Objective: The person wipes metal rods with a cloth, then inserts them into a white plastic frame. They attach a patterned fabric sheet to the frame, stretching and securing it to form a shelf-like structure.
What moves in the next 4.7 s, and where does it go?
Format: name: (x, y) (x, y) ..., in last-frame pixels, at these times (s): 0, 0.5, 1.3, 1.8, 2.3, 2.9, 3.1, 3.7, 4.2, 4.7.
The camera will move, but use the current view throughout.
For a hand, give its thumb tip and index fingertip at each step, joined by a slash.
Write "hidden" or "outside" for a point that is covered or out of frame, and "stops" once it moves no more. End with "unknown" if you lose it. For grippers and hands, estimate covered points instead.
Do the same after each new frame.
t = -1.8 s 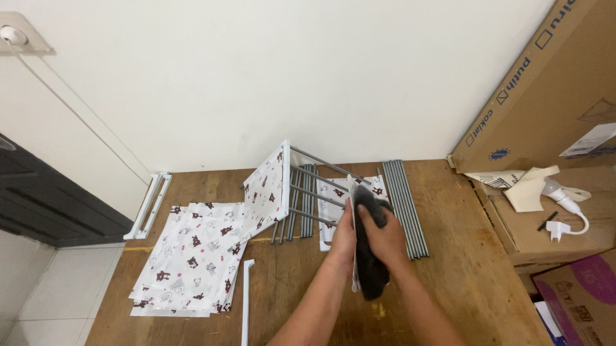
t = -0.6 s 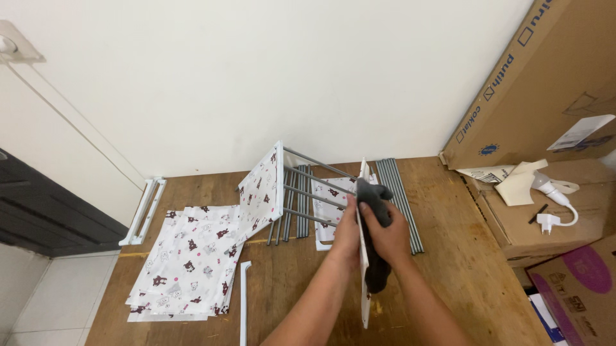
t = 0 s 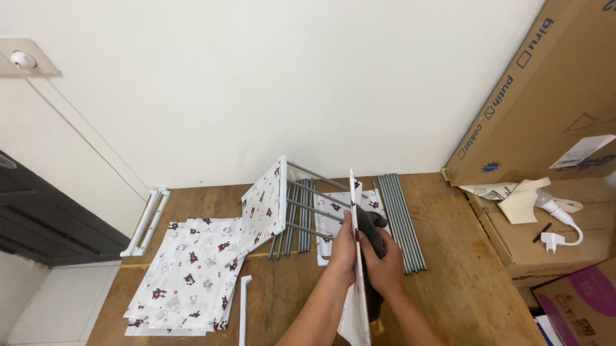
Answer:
dark gray cloth: (370, 245) (368, 240) (364, 249) (384, 239) (365, 242) (383, 219) (368, 235) (359, 300) (372, 308) (372, 308)
bear-patterned fabric sheet: (358, 259) (356, 257) (355, 269) (369, 258) (351, 261) (369, 248) (356, 247) (362, 198) (397, 226) (414, 246)
left hand: (348, 211)/(375, 217) (337, 202)/(362, 205) (339, 215)/(367, 218) (356, 227)/(379, 220) (343, 204)/(370, 209) (354, 219)/(361, 216) (338, 213)/(351, 210) (305, 173)/(333, 164) (319, 198)/(317, 193) (312, 232)/(306, 213)
right hand: (360, 235)/(363, 231) (360, 233)/(360, 230) (361, 228)/(358, 226) (391, 206)/(390, 214) (362, 224)/(365, 221) (375, 207)/(379, 210) (359, 232)/(361, 230) (364, 275)/(359, 259) (390, 233)/(388, 229) (391, 254)/(395, 254)

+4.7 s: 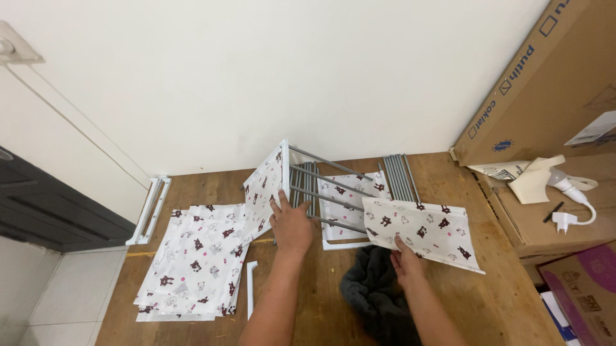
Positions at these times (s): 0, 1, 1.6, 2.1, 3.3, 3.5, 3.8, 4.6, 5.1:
bear-patterned fabric sheet: (421, 231) (430, 224) (446, 214) (456, 224) (452, 224) (454, 220) (452, 207) (430, 244) (428, 254)
white frame with metal rods and patterned side panel: (285, 180) (279, 176) (226, 166) (237, 174) (238, 179) (236, 180) (239, 181) (231, 166) (225, 165)
left hand: (316, 221)/(309, 201) (301, 213)/(289, 206) (260, 200)/(248, 200) (269, 208)/(257, 208) (269, 211)/(257, 212) (269, 212)/(257, 213) (271, 213)/(259, 213) (252, 217)/(244, 212) (243, 220)/(236, 214)
right hand: (397, 239)/(402, 239) (401, 226)/(402, 229) (426, 198)/(423, 207) (421, 198)/(418, 207) (422, 194)/(417, 204) (421, 194)/(416, 203) (413, 196)/(413, 204) (398, 206)/(398, 213) (367, 218)/(365, 228)

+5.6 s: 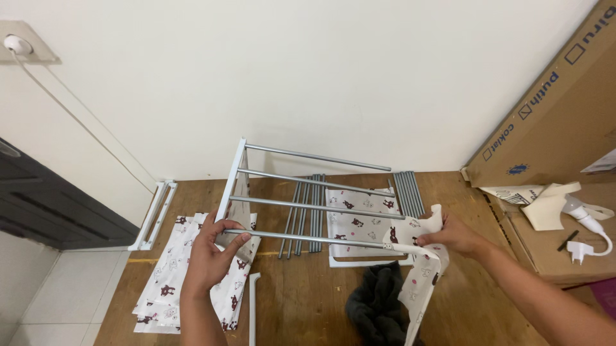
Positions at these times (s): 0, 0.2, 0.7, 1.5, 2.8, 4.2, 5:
bear-patterned fabric sheet: (422, 259) (425, 261) (424, 240) (432, 230) (424, 219) (413, 212) (405, 201)
white frame with metal rods and patterned side panel: (232, 185) (233, 184) (233, 187) (234, 200) (232, 206) (227, 212) (210, 224)
left hand: (248, 236)/(240, 229) (249, 237)/(241, 230) (248, 240)/(240, 234) (247, 247)/(241, 245) (377, 152)/(378, 151) (385, 157)/(377, 155) (364, 145)/(360, 145)
right hand: (419, 240)/(414, 225) (438, 249)/(439, 234) (455, 192)/(446, 187) (400, 167)/(399, 170) (421, 168)/(416, 162) (386, 156)/(390, 139) (485, 238)/(422, 232)

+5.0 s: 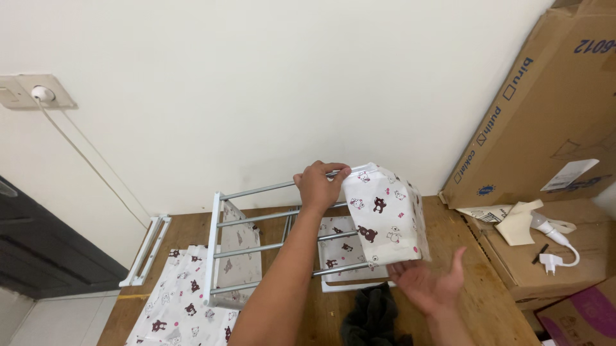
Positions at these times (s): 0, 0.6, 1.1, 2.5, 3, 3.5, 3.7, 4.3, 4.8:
bear-patterned fabric sheet: (387, 216) (435, 193) (427, 199) (414, 213) (395, 213) (380, 216) (381, 218) (400, 203) (385, 192)
white frame with metal rods and patterned side panel: (214, 245) (219, 252) (222, 257) (236, 231) (233, 229) (238, 227) (238, 227) (230, 231) (226, 233)
left hand: (349, 170)/(346, 171) (338, 174)/(342, 168) (313, 178)/(306, 167) (233, 240)/(242, 246) (231, 240)/(242, 246) (235, 237)/(246, 241) (235, 238)/(248, 245) (229, 241)/(241, 246) (226, 241)/(239, 247)
right hand: (460, 248)/(406, 248) (417, 227)/(418, 220) (400, 232)/(405, 225) (382, 231)/(398, 224) (364, 242)/(352, 266) (354, 183)/(353, 180) (354, 188)/(354, 189) (302, 191)/(309, 179) (351, 229)/(324, 206)

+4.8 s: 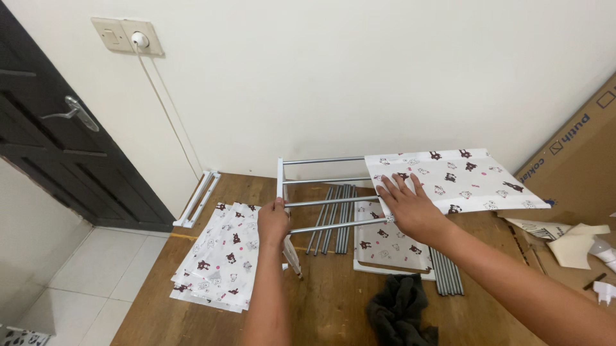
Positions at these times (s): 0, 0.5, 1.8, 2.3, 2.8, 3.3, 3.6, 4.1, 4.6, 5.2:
bear-patterned fabric sheet: (448, 183) (412, 195) (371, 193) (366, 185) (370, 183) (368, 189) (368, 199) (368, 205) (375, 205) (364, 198)
white frame with metal rods and patterned side panel: (280, 191) (285, 190) (279, 187) (282, 186) (286, 186) (288, 193) (285, 194) (288, 193) (293, 193) (286, 191)
left hand: (279, 198)/(289, 206) (282, 198)/(289, 204) (279, 197)/(287, 200) (282, 194)/(289, 198) (285, 197)/(292, 202) (289, 204)/(295, 204) (283, 204)/(288, 201) (284, 200)/(294, 203) (296, 205)/(291, 205) (281, 203)/(281, 210)
right hand: (402, 212)/(380, 184) (355, 221)/(319, 199) (302, 162)/(306, 163) (292, 161)/(295, 159) (292, 158)/(292, 160) (290, 163)/(290, 163) (311, 175)/(319, 157) (465, 206)/(425, 203) (469, 195)/(432, 185) (469, 213)/(422, 197)

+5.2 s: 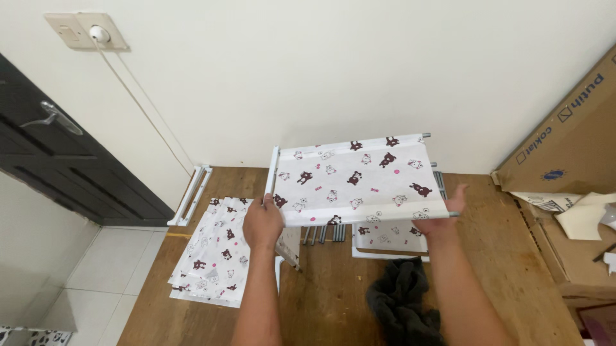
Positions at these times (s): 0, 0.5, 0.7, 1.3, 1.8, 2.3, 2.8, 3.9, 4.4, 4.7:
bear-patterned fabric sheet: (354, 182) (348, 182) (343, 181) (333, 170) (342, 178) (349, 183) (349, 178) (351, 185) (354, 189) (355, 189)
white frame with metal rods and patterned side panel: (271, 183) (264, 183) (262, 182) (255, 180) (262, 178) (269, 174) (268, 170) (271, 175) (275, 180) (278, 178)
white frame with patterned side panel: (388, 236) (388, 236) (391, 233) (422, 205) (431, 202) (431, 214) stops
left hand: (267, 196)/(268, 202) (261, 199)/(260, 205) (259, 199)/(258, 205) (254, 196)/(254, 202) (262, 196)/(261, 203) (270, 195)/(268, 199) (271, 196)/(269, 200) (274, 203)/(263, 189) (276, 204)/(267, 191) (279, 202)/(271, 179)
right hand: (466, 186)/(416, 174) (403, 265)/(404, 251) (408, 263)/(405, 255) (432, 186)/(435, 187) (461, 177)/(447, 183) (456, 185)/(442, 187) (456, 189)/(444, 189) (446, 198)/(434, 196) (448, 197)/(436, 199) (447, 197)/(436, 202)

